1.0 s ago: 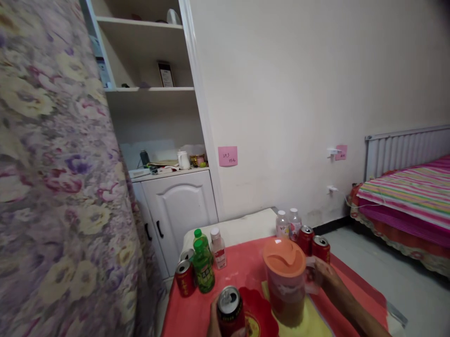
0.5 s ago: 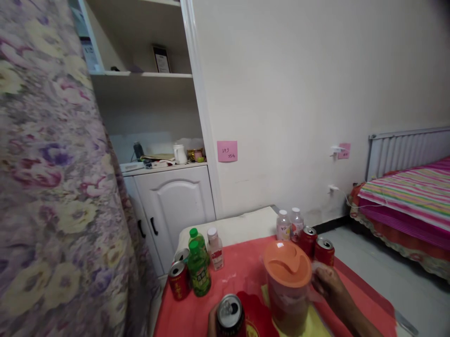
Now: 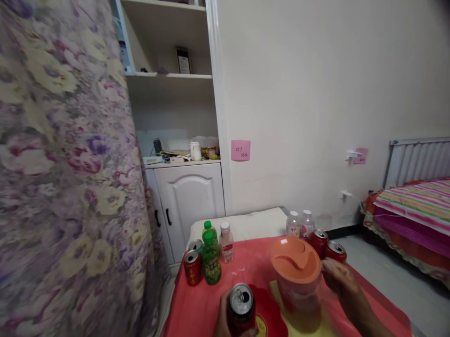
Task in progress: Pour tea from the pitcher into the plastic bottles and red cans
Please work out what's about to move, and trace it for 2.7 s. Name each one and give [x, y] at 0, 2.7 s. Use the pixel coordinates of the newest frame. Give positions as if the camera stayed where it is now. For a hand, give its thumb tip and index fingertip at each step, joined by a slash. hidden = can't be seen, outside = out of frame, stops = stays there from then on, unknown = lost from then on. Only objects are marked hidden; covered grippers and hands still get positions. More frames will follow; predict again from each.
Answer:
plastic pitcher with orange lid: [297, 279] [308, 310]
open dark red can: [241, 311] [251, 322]
left hand: [253, 329]/[239, 290] outside/[254, 299]
right hand: [323, 263]/[332, 281] [294, 273]/[321, 278]

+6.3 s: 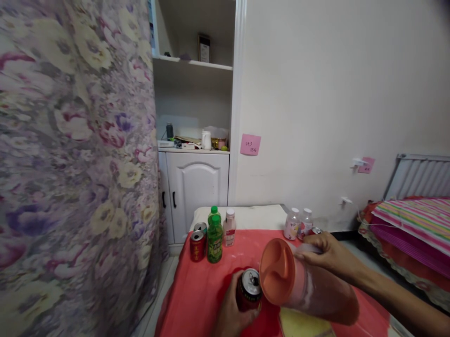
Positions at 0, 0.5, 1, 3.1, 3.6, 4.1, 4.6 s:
plastic pitcher with orange lid: [307, 284] [308, 281] [309, 283] [306, 282] [303, 286] [301, 273] [296, 267]
right hand: [294, 252]/[319, 257] [295, 252]/[320, 257] [294, 252]/[319, 257] [292, 252]/[316, 257] [297, 252]/[318, 260] [324, 244]/[334, 262] [323, 250]/[330, 266]

